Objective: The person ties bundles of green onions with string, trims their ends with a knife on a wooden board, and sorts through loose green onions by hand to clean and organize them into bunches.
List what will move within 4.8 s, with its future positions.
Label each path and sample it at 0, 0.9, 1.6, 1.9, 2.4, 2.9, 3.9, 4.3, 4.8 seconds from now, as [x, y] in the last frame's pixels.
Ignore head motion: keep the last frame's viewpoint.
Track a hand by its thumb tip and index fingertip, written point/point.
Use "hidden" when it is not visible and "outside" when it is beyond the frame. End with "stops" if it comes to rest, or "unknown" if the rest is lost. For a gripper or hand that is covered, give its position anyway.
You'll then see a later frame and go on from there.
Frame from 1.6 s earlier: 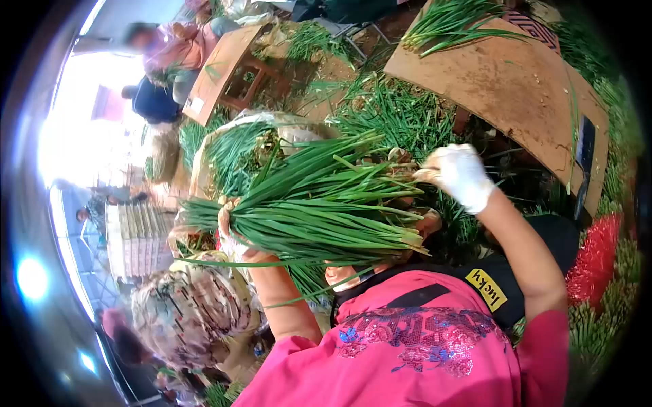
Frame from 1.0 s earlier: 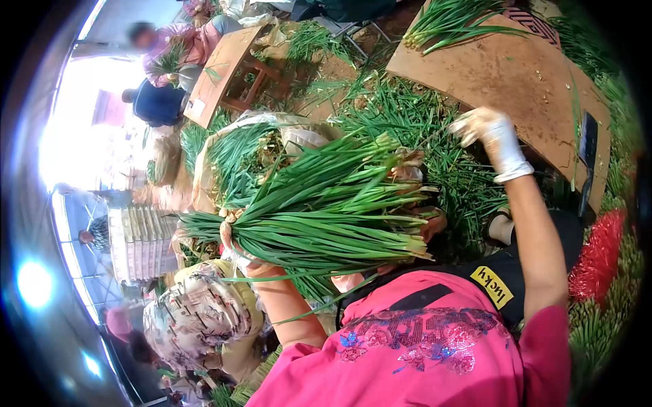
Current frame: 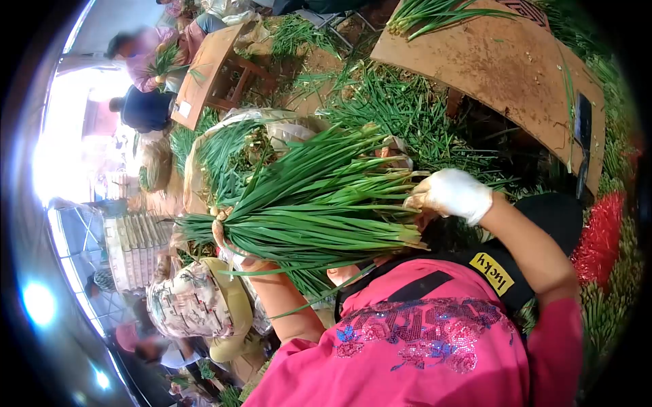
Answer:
left hand: [221, 223]/[222, 214] [239, 221]/[241, 202] [287, 213]/[277, 200] [291, 212]/[280, 203] [287, 214]/[273, 205] [283, 212]/[271, 204] [238, 212]/[232, 198] [239, 207]/[234, 187] [238, 199]/[233, 177]
right hand: [414, 201]/[421, 204] [468, 188]/[467, 176] [403, 243]/[396, 251] [523, 157]/[513, 159] [560, 113]/[547, 109] [409, 207]/[413, 200] [379, 89]/[374, 88] [332, 114]/[330, 119] [298, 157]/[300, 163]

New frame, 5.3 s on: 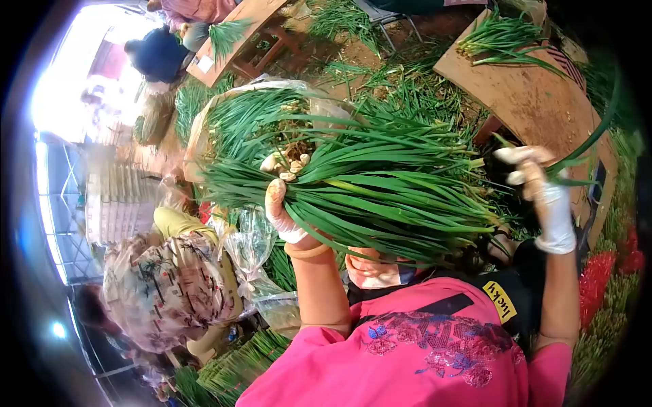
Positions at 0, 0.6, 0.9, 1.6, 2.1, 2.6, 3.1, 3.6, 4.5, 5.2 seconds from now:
bunch of green onions: [367, 190] [368, 197] [357, 197] [347, 198] [359, 198] [359, 203] [359, 210] [359, 204] [354, 209] [344, 218]
left hand: [278, 186]/[274, 163] [262, 198]/[253, 173] [252, 209]/[248, 192] [245, 208]/[253, 201] [252, 201]/[247, 186] [248, 222]/[238, 205] [246, 221]/[242, 199] [244, 215]/[257, 191] [249, 218]/[247, 197] [250, 218]/[245, 200]
right hand: [525, 159]/[513, 159] [546, 173]/[540, 169] [566, 187]/[561, 185] [437, 128]/[431, 130] [415, 103]/[425, 95] [446, 132]/[448, 131] [443, 146]/[432, 140] [511, 190]/[510, 188] [431, 228]/[437, 228] [438, 202]/[443, 192]

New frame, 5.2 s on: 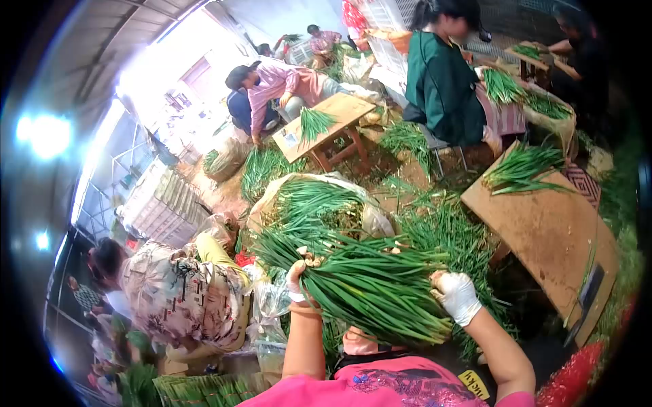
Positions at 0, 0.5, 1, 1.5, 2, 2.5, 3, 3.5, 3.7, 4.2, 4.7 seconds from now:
bunch of green onions: [362, 285] [370, 285] [374, 286] [372, 285] [374, 284] [376, 285] [375, 285] [373, 285] [376, 284] [382, 282] [382, 285]
left hand: [301, 263]/[302, 251] [301, 265]/[302, 252] [306, 267]/[308, 255] [302, 262]/[307, 253] [305, 266]/[307, 255] [307, 267]/[309, 256] [304, 267]/[307, 256] [294, 264]/[302, 257] [301, 264]/[308, 255] [313, 259]/[317, 248] [312, 259]/[321, 252]
right hand: [432, 293]/[438, 286] [440, 279]/[445, 280] [469, 301]/[469, 292] [425, 289]/[420, 286] [455, 312]/[454, 311] [477, 322]/[475, 322] [498, 335]/[498, 336] [450, 301]/[450, 296] [452, 307]/[456, 304] [524, 252]/[513, 245] [466, 312]/[468, 299]

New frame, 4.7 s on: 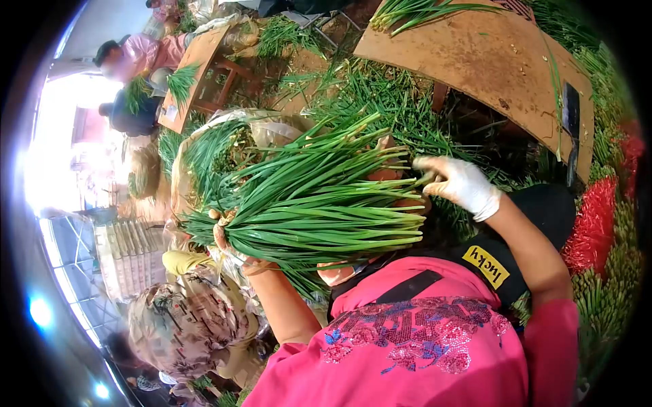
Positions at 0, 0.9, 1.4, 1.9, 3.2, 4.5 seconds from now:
bunch of green onions: [311, 201] [291, 210] [288, 208] [286, 208] [315, 196] [270, 216]
left hand: [218, 224]/[221, 210] [211, 233]/[204, 220] [212, 227]/[207, 211] [210, 228]/[206, 215] [226, 223]/[224, 206] [211, 225]/[206, 206]
right hand: [428, 188]/[422, 170] [482, 142]/[479, 142] [363, 159]/[365, 155] [376, 125]/[388, 147] [486, 113]/[474, 108] [287, 221]/[283, 215]

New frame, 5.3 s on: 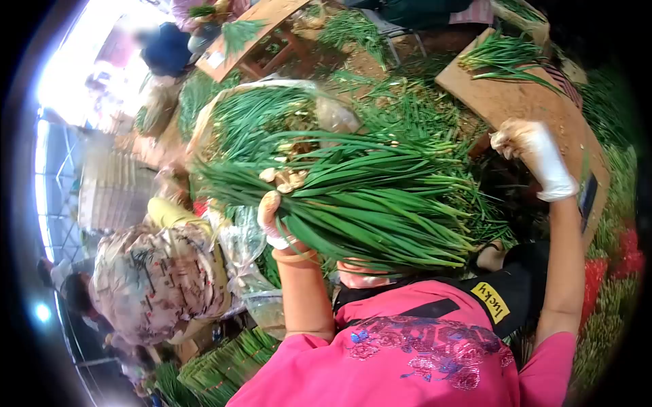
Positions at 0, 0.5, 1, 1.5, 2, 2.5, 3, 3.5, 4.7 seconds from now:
bunch of green onions: [357, 198] [382, 199] [379, 195] [408, 198] [397, 221] hidden hidden hidden [571, 177]
left hand: [272, 197]/[270, 175] [289, 192]/[285, 176] [287, 188]/[281, 174] [331, 185]/[319, 164] [298, 236]/[274, 211] unknown
right hand: [507, 140]/[504, 148] [451, 149]/[445, 148] [450, 167]/[445, 166] [483, 186]/[481, 183] [508, 226]/[500, 222] [495, 197]/[493, 199] [459, 178]/[453, 181] [509, 201]/[507, 200] [539, 231]/[540, 123]

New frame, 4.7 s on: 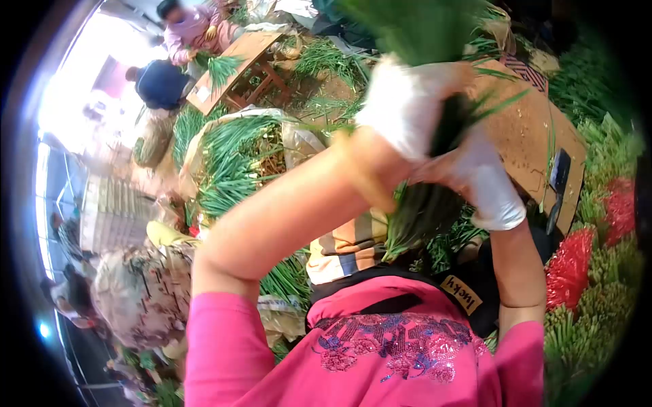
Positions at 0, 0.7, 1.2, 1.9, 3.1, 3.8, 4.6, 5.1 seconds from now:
bunch of green onions: [443, 122] [546, 201] [558, 219] [565, 222] [550, 209] [537, 212] [561, 202] [547, 203]
left hand: [467, 78]/[468, 77] [468, 164]/[468, 151] [494, 204]/[497, 193] [405, 184]/[397, 177] [470, 210]/[469, 192] [438, 198]/[445, 184] [424, 172]/[429, 159] [466, 212]/[463, 204]
right hand: [406, 172]/[416, 92] [610, 191]/[602, 177] [619, 225]/[613, 197] [629, 233]/[629, 202] [608, 223]/[598, 206] [606, 216]/[596, 201] [619, 227]/[613, 213] [609, 209]/[601, 193]

